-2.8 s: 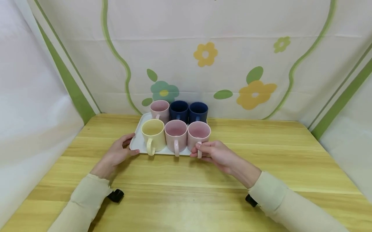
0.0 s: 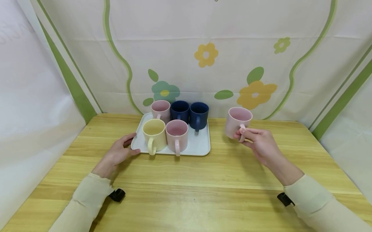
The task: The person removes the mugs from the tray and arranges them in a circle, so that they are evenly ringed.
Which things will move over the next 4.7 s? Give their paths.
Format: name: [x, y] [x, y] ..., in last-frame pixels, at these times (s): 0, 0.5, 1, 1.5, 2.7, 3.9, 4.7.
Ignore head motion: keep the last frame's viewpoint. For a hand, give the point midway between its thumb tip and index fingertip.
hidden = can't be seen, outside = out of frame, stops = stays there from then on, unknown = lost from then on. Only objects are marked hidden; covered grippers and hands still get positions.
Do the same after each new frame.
pink mug: [238, 122] [244, 121] [248, 122] [248, 121] [246, 117] stops
right hand: [238, 132] [246, 128] [250, 126] [250, 128] [248, 124] [248, 113] [203, 131]

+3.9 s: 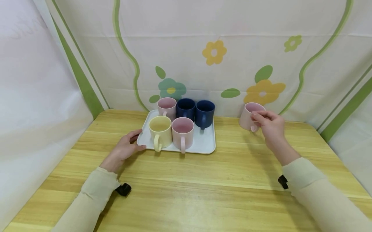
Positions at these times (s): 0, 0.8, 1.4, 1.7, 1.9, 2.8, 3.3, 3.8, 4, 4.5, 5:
pink mug: [183, 133] [183, 133] [183, 133] [183, 133] [183, 133] [183, 133] [183, 133] [183, 133] [183, 132] [186, 128] [200, 124]
right hand: [255, 113] [209, 129] [192, 141] [187, 146] [185, 147] [176, 144] [177, 144] [180, 144] [181, 144] [187, 141] [203, 138]

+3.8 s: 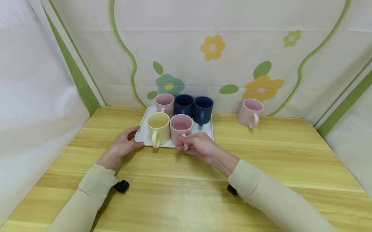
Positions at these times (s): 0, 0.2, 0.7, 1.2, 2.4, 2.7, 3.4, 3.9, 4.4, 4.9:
pink mug: [181, 130] [182, 129] [185, 125] [200, 121] [247, 115] [255, 114] [273, 113] [279, 115] [275, 120] [273, 123]
right hand: [178, 141] [180, 141] [186, 138] [202, 135] [250, 130] [259, 128] [282, 122] [292, 123] [289, 126] [288, 127]

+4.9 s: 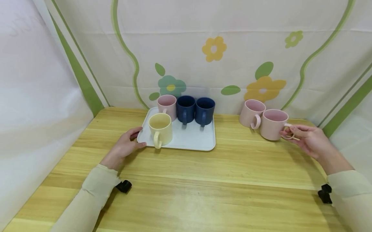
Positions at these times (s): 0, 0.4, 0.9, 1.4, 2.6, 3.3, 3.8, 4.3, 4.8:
right hand: [290, 128] [290, 128] [286, 129] [292, 125] [261, 109] [216, 117] [190, 127] [169, 136] [160, 142]

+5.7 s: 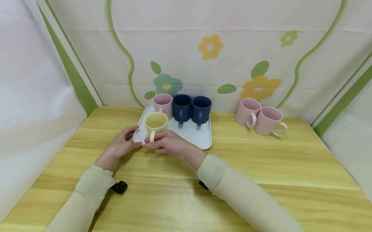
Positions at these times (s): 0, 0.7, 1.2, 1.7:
yellow mug: [157, 127] [158, 127] [161, 125] [174, 118]
right hand: [144, 143] [152, 139] [158, 136] [169, 131]

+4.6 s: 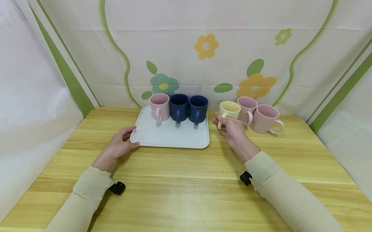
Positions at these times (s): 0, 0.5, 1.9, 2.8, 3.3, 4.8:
right hand: [218, 117] [218, 117] [221, 115] [199, 116] [197, 116] [193, 113]

